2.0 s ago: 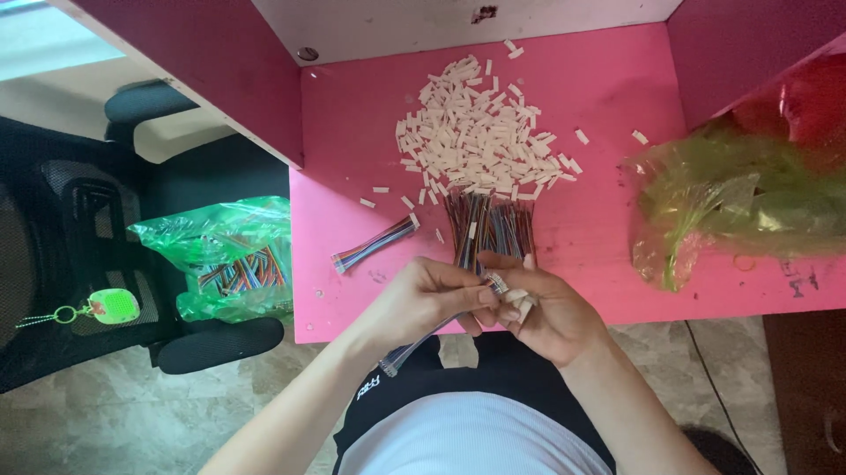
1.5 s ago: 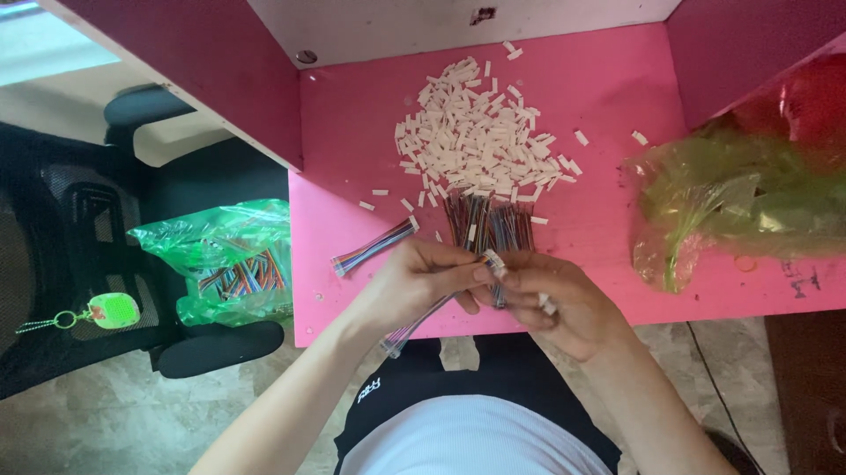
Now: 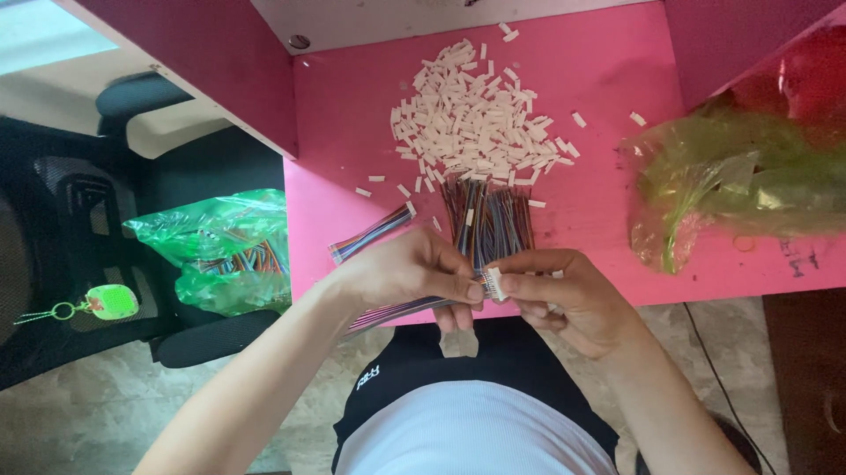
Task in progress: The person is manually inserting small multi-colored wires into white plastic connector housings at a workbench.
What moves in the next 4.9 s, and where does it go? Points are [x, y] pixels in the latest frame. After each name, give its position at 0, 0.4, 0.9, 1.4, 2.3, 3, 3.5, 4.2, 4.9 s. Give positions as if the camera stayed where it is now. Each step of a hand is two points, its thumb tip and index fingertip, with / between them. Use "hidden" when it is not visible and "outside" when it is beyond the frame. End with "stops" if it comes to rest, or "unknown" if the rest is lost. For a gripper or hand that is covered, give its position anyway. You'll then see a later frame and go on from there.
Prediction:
multi-colored ribbon cable: [412, 306] [414, 305] [425, 294] [441, 276] [454, 264] [458, 274] [389, 238] [376, 241] [376, 241]
handful of white connector housings: [553, 280] [548, 278] [547, 274] [535, 273] [541, 271] [533, 276] hidden hidden hidden
left hand: [477, 293]/[475, 305] [480, 296]/[475, 305] [482, 281]/[482, 297] [479, 280]/[471, 295] [477, 278]/[478, 287] [481, 280]/[470, 290] [421, 238]/[421, 237] [490, 267]/[489, 262] [496, 277]/[493, 280]
right hand: [510, 282]/[495, 273] [506, 284]/[495, 275] [501, 282]/[496, 273] [493, 280]/[490, 271] [499, 279]/[494, 270] [497, 272]/[494, 266] [533, 256]/[528, 264] [540, 273]/[542, 274] [524, 281]/[536, 280]

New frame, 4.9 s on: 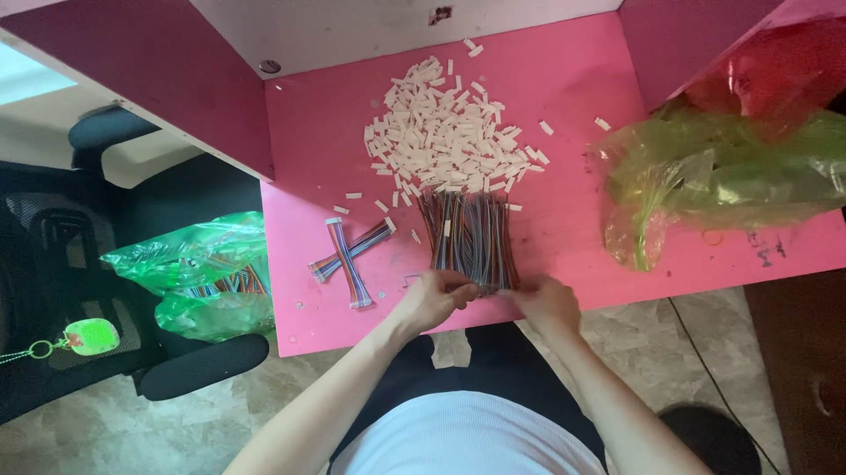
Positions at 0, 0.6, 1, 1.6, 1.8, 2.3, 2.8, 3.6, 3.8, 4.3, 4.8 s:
multi-colored ribbon cable: hidden [485, 234] [480, 226] [447, 309] [445, 310] [443, 326] [438, 324] [431, 319] [425, 316] [425, 325] [402, 322]
handful of white connector housings: hidden [519, 330] [526, 314] [537, 288] [541, 279] hidden hidden [524, 291] [526, 295] [519, 306] [537, 318]
left hand: [474, 289]/[473, 292] [474, 263]/[492, 270] [479, 282]/[492, 278] [476, 258]/[486, 259] [478, 270]/[486, 274] [483, 281]/[491, 286] [477, 277]/[486, 281] [465, 273]/[476, 282] [459, 270]/[472, 276] [464, 293]/[474, 300] [457, 305]/[458, 317]
right hand: [504, 291]/[516, 289] [500, 285]/[486, 298] [479, 293]/[479, 307] [495, 263]/[481, 279] [528, 235]/[488, 246] [497, 243]/[487, 263] [499, 239]/[486, 268] [517, 256]/[478, 249] [512, 259]/[495, 254] [495, 273]/[470, 272] [497, 295]/[481, 289]

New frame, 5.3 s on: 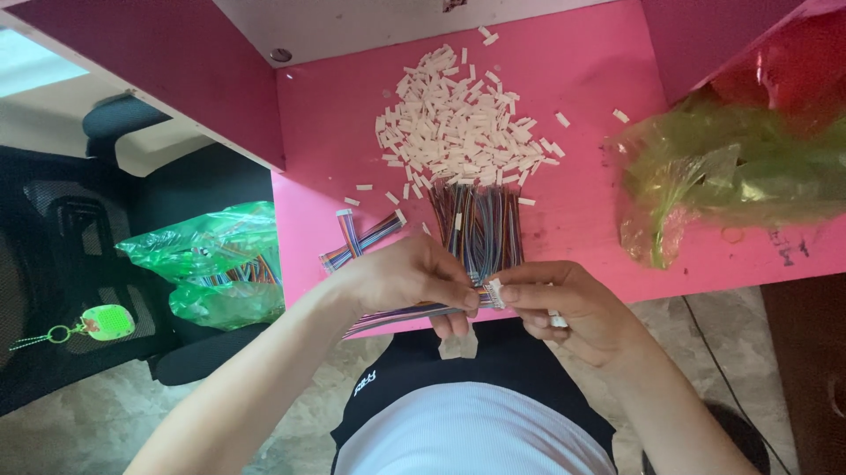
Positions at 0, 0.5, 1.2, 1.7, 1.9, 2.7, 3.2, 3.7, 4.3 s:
multi-colored ribbon cable: [414, 313] [414, 314] [420, 312] [435, 303] [426, 305] [431, 294] [417, 285] [422, 280] [418, 272]
handful of white connector housings: [556, 318] [537, 287] [535, 293] [541, 279] [543, 277] [544, 276] [540, 276] [540, 276] [541, 308]
left hand: [474, 301]/[469, 313] [473, 302]/[468, 311] [470, 295]/[469, 307] [472, 289]/[470, 300] [467, 273]/[473, 282] [460, 287]/[463, 286] [470, 282]/[467, 278] [473, 283]/[464, 287] [476, 280]/[467, 265]
right hand: [512, 293]/[493, 285] [494, 292]/[488, 280] [494, 297]/[487, 285] [495, 285]/[490, 269] [503, 281]/[496, 265] [504, 283]/[495, 271] [502, 283]/[494, 271] [502, 274]/[497, 263] [507, 269]/[499, 260]

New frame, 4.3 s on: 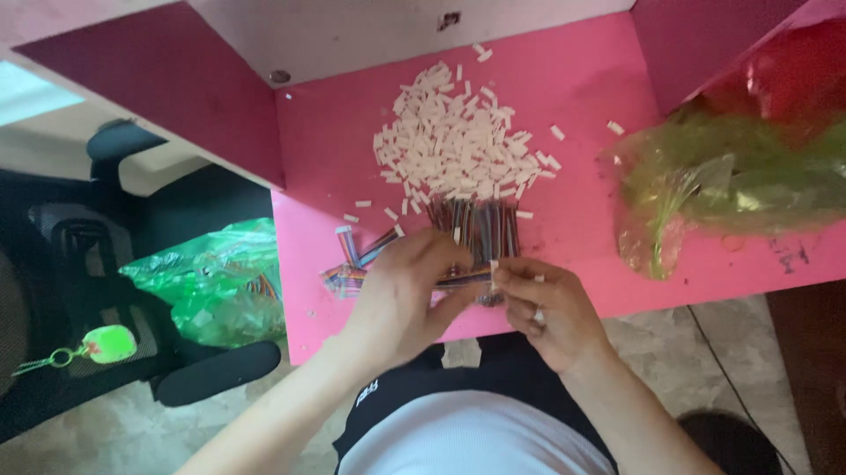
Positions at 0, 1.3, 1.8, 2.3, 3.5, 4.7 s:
multi-colored ribbon cable: [412, 281] [422, 283] [423, 292] [368, 277] [338, 246] [338, 246]
multi-colored ribbon cable: hidden hidden hidden hidden [494, 233] [466, 327]
handful of white connector housings: [539, 314] [526, 308] [524, 324] hidden [533, 316] hidden
left hand: [472, 288]/[463, 272] [471, 298]/[467, 289] [466, 309]/[466, 300] [409, 269]/[408, 263] [497, 246]/[497, 259] [506, 284]/[515, 288]
right hand: [505, 275]/[496, 267] [493, 273]/[485, 274] [490, 292]/[484, 294] [521, 282]/[515, 297] [515, 271]/[500, 290] [535, 244]/[534, 288]

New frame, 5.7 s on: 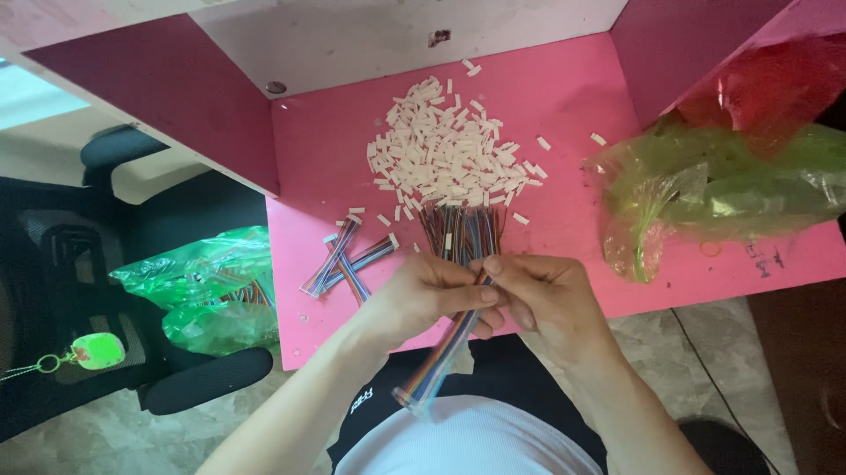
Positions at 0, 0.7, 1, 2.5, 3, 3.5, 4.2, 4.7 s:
multi-colored ribbon cable: [447, 343] [425, 342] [423, 344] [401, 329] [397, 330] [402, 328] [416, 305] [407, 287]
handful of white connector housings: hidden [504, 304] [508, 310] [532, 326] [530, 330] [518, 302] [510, 300] [529, 317]
left hand: [490, 293]/[497, 304] [470, 303]/[481, 309] [466, 307]/[478, 311] [461, 314]/[461, 323] [462, 316]/[457, 327] [461, 317]/[457, 326] [464, 306]/[453, 325] [458, 314]/[456, 298]
right hand: [503, 261]/[489, 276] [506, 278]/[486, 274] [500, 290]/[477, 276] [498, 305]/[479, 296] [491, 307]/[476, 295] [476, 306]/[472, 296] [475, 303]/[473, 295] [497, 284]/[488, 278]

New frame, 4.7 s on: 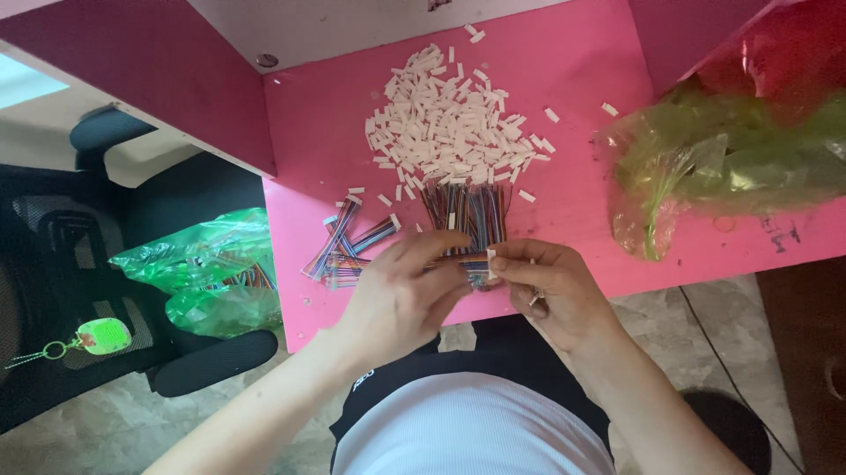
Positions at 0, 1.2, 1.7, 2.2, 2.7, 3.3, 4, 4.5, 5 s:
multi-colored ribbon cable: [410, 269] [416, 279] [397, 273] [355, 250] [341, 248] stops
multi-colored ribbon cable: hidden hidden hidden hidden [484, 219] [452, 246] [459, 318] [433, 308] [439, 326]
handful of white connector housings: [535, 298] [509, 307] [513, 306] [517, 305] [522, 303] hidden hidden [523, 288] [524, 311]
left hand: [463, 296]/[461, 279] [459, 295]/[456, 290] [435, 272]/[435, 264] [384, 239]/[380, 240] [480, 243]/[481, 251] [440, 188]/[460, 189] [493, 267]/[506, 277] [472, 264]/[484, 269] [484, 297]/[495, 304]
right hand: [502, 264]/[494, 258] [478, 279]/[471, 276] [500, 266]/[493, 272] [501, 270]/[513, 265] [503, 265]/[494, 284] [474, 304]/[473, 321] [509, 240]/[492, 254] [519, 265]/[498, 257] [502, 283]/[483, 279]

